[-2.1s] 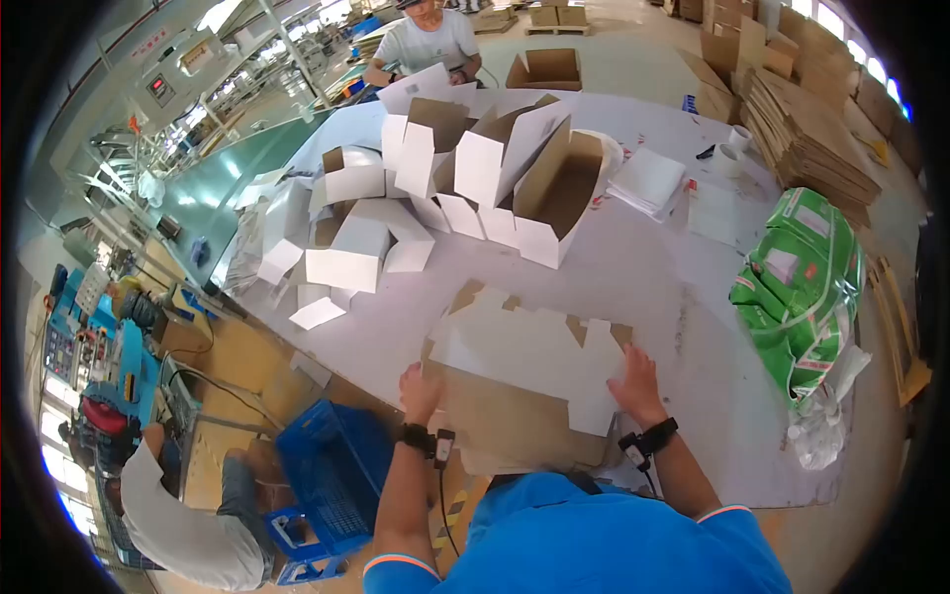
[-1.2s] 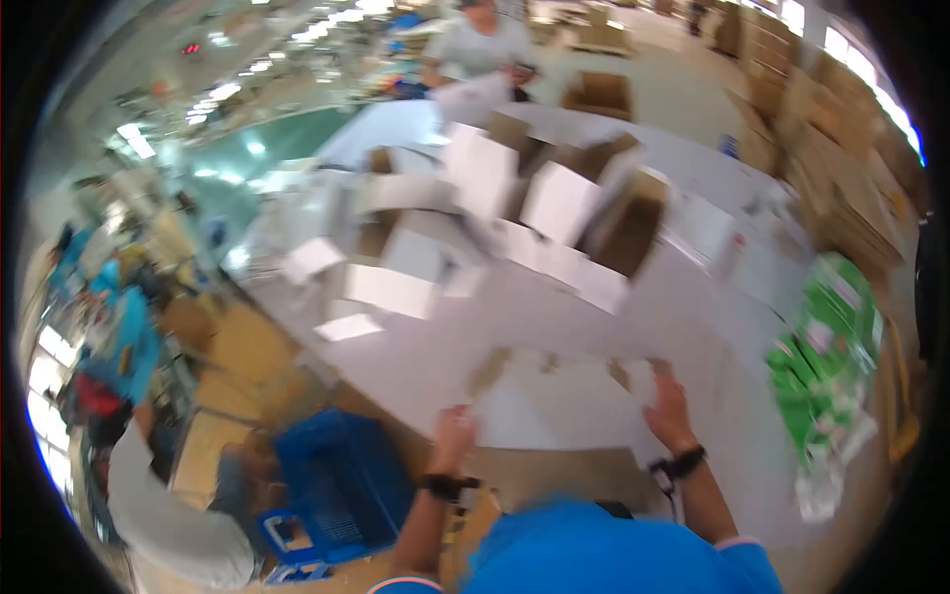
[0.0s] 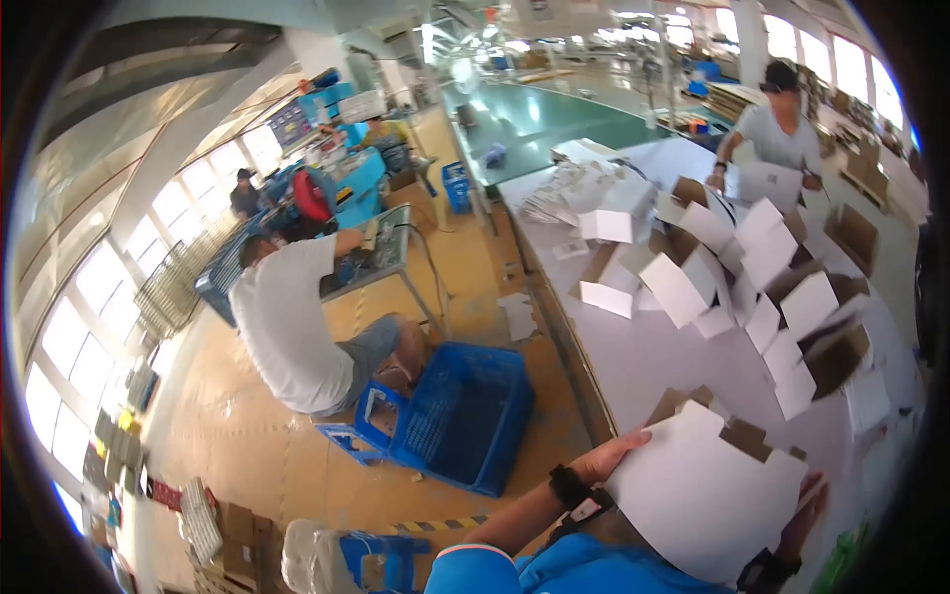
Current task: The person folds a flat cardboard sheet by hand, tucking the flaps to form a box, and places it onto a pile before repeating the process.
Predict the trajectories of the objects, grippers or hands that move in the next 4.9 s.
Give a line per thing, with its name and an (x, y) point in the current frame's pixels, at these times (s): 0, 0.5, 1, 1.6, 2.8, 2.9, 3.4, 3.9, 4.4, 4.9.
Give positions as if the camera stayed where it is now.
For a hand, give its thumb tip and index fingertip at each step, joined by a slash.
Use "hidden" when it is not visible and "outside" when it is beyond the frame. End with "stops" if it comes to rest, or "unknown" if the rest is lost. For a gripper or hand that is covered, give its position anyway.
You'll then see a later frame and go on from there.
white folding cardboard box: (710, 493) (741, 473) (743, 473) (752, 471) (729, 486) (729, 487) (735, 498) (745, 510) (735, 520) (728, 531)
left hand: (648, 434)/(665, 432) (604, 434)/(644, 429) (658, 465)/(669, 449) (687, 424)/(710, 403) (691, 462)/(695, 407) (694, 465)/(696, 408) (689, 472)/(699, 419) (687, 501)/(719, 438) (690, 494)/(716, 446) (677, 503)/(704, 453)
right hand: (806, 493)/(807, 479) (853, 498)/(832, 501) (833, 489)/(815, 494) (836, 474)/(817, 492) (762, 532)/(780, 506) (758, 535)/(777, 510) (759, 568)/(790, 521) (796, 494)/(801, 463) (761, 510)/(749, 496) (781, 527)/(763, 542)

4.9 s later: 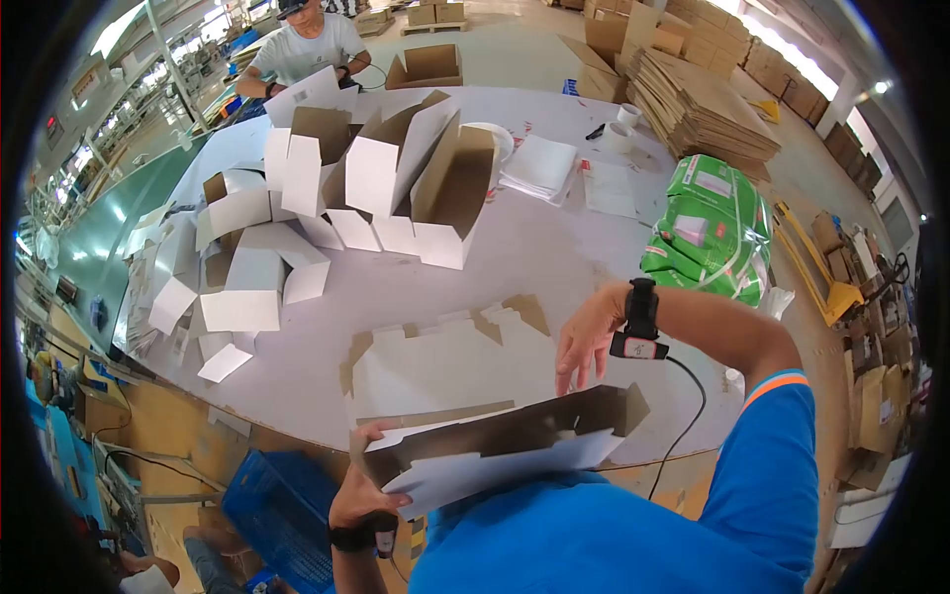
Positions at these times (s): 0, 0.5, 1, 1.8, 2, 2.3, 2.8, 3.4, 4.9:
white folding cardboard box: (502, 450) (517, 449) (506, 436) (492, 418) (488, 417) (483, 420) (478, 415) (481, 421) (474, 429)
left hand: (415, 502)/(384, 433) (425, 499)/(407, 422) (414, 470)/(393, 404) (396, 454)/(390, 427) (405, 459)/(396, 427) (404, 459)/(396, 429) (391, 431)/(392, 417) (427, 469)/(421, 435) (381, 537)/(309, 433)
right hand: (558, 376)/(560, 395) (532, 425)/(513, 423) (519, 423)/(499, 416) (604, 350)/(574, 367) (574, 367)/(563, 367) (563, 379)/(558, 377) (557, 376)/(548, 369) (552, 426)/(544, 397) (640, 385)/(658, 260)

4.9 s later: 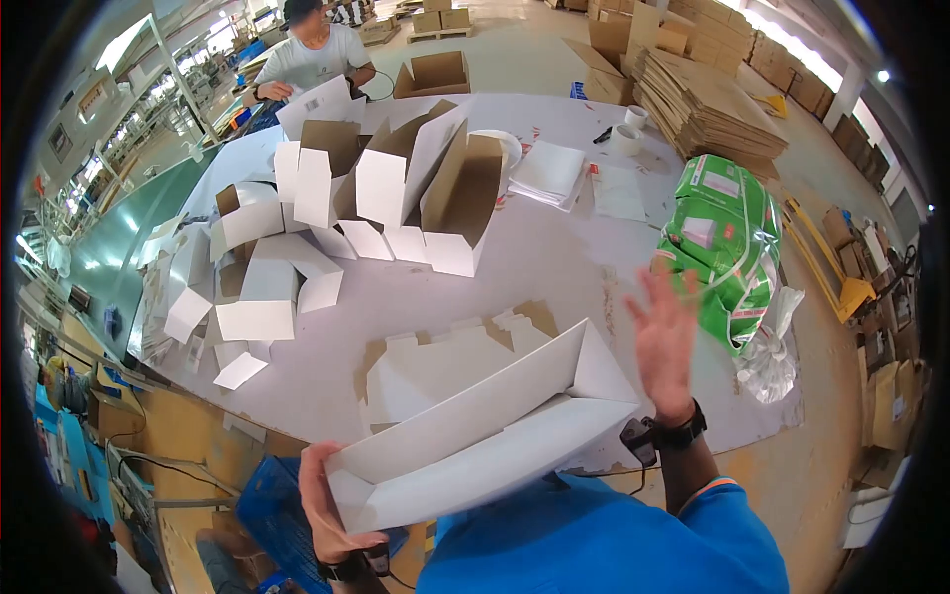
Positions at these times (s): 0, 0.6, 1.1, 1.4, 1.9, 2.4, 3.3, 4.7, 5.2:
white folding cardboard box: (482, 434) (415, 417) (478, 388) (531, 416) (325, 346) (402, 347) (221, 171) (269, 169) (269, 169)
left hand: (391, 537)/(322, 438) (327, 525)/(274, 447) (360, 494)/(354, 413) (406, 526)/(370, 423) (300, 461)/(323, 424) unknown
right hand: (642, 389)/(662, 265) (624, 354)/(608, 324) (552, 378)/(524, 363) (552, 380)/(528, 368) (526, 389)/(513, 379) (506, 417)/(489, 412) (540, 426)/(539, 417) (544, 361)/(554, 330) (551, 337)/(558, 306)

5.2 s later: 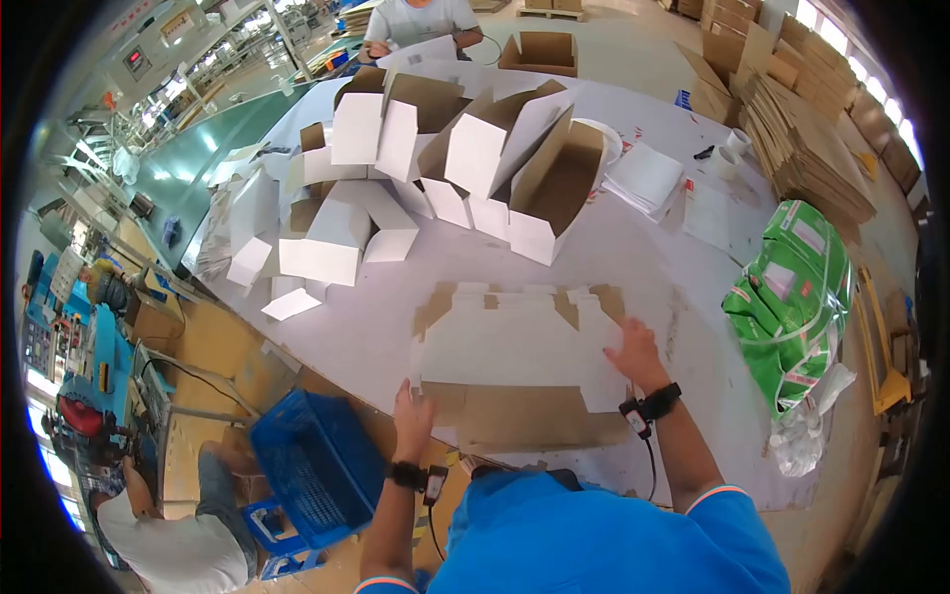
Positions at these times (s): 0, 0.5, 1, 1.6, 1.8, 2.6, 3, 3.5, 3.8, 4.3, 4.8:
white folding cardboard box: (520, 352) (504, 366) (489, 368) (484, 374) (479, 384) (538, 491) (577, 471) (564, 426) (546, 423) (555, 416) (578, 435)
left hand: (430, 398)/(406, 381) (424, 417)/(404, 403) (437, 399)/(408, 379) (435, 410)/(409, 392) (423, 405)/(405, 391) (393, 454)/(427, 430) (421, 414)/(455, 394) (435, 405)/(452, 364) (439, 418)/(441, 364) (459, 436)/(442, 358) (471, 446)/(463, 370)
right hand: (610, 348)/(625, 318) (595, 368)/(604, 337) (574, 333)/(581, 309) (573, 365)/(581, 335) (581, 362)/(588, 352) (671, 363)/(662, 360) (703, 373)/(703, 379) (724, 396)/(696, 332) (655, 419)/(635, 355) (662, 443)/(647, 359) (652, 382)/(638, 345)

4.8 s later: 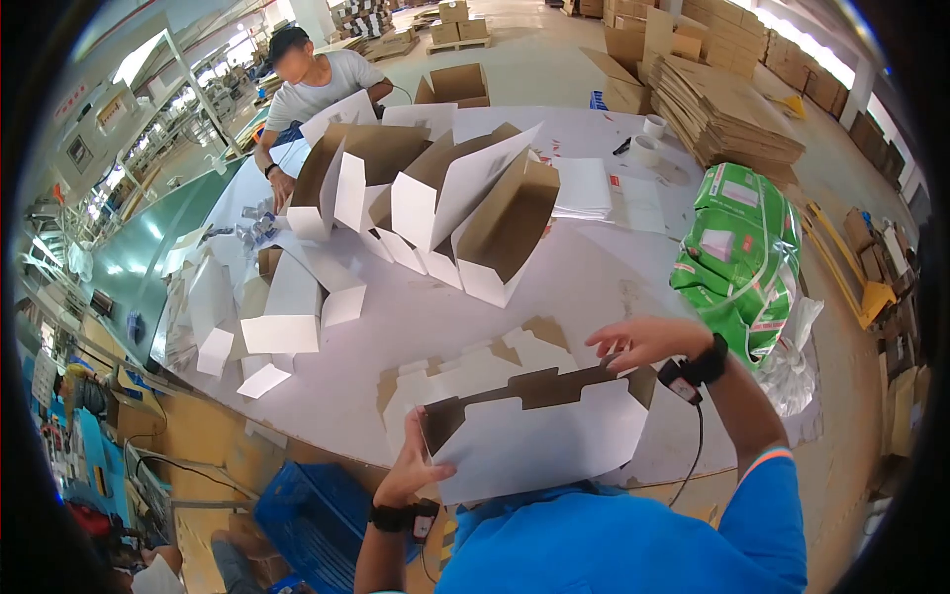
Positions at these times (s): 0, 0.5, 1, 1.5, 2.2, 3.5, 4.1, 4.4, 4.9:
white folding cardboard box: (534, 431) (546, 450) (546, 452) (549, 451) (525, 440) (498, 436) (507, 441) (515, 442) (518, 444)
left hand: (457, 471)/(433, 405) (459, 489)/(447, 421) (455, 472)/(417, 394) (458, 474)/(454, 440) (441, 473)/(441, 445) (444, 402)/(445, 427) (451, 423)/(447, 404) (465, 455)/(460, 429) (466, 477)/(467, 445)
right hand: (611, 372)/(590, 342) (564, 407)/(579, 407) (564, 433)/(555, 416) (572, 428)/(549, 415) (633, 383)/(612, 388) (605, 394)/(594, 388) (589, 405)/(578, 385) (581, 442)/(575, 413) (579, 453)/(577, 425)

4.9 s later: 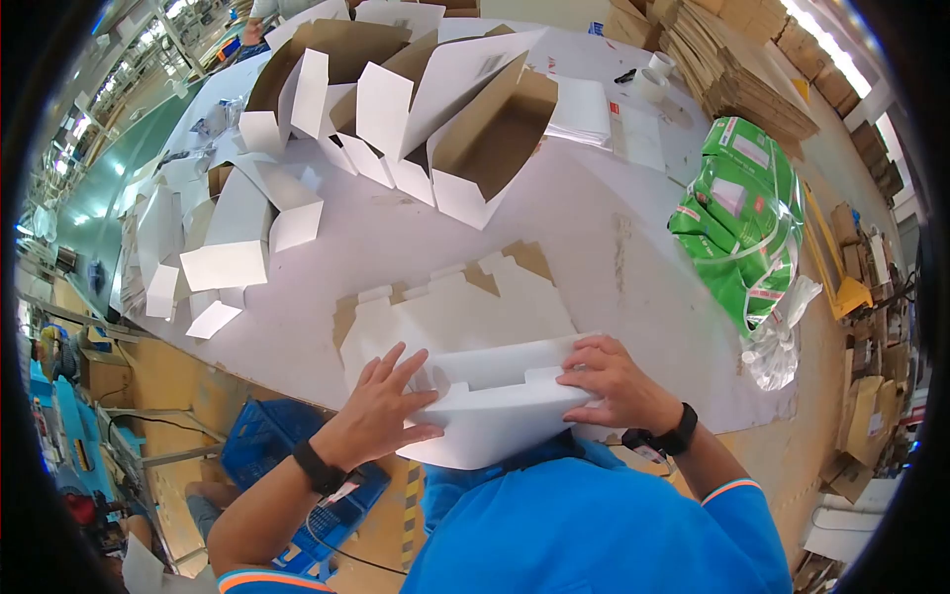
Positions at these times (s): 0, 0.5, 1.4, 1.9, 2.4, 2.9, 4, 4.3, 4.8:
white folding cardboard box: (497, 401) (492, 398) (525, 467) (535, 547) (476, 416) (255, 275) (231, 158) stops
left hand: (436, 439)/(436, 399) (435, 425)/(426, 348) (424, 578)/(320, 453) outside/(291, 571) (364, 528)/(336, 429) (218, 427)/(241, 379) (218, 221)/(255, 212) (331, 332)/(331, 324) (393, 389)/(357, 380)
right hand: (569, 416)/(568, 383) (572, 420)/(564, 379) (729, 487)/(682, 446) (761, 580)/(757, 569) (648, 442)/(618, 325) (599, 384)/(592, 324) (564, 373)/(563, 346) (563, 348)/(562, 313) (537, 287)/(526, 253)

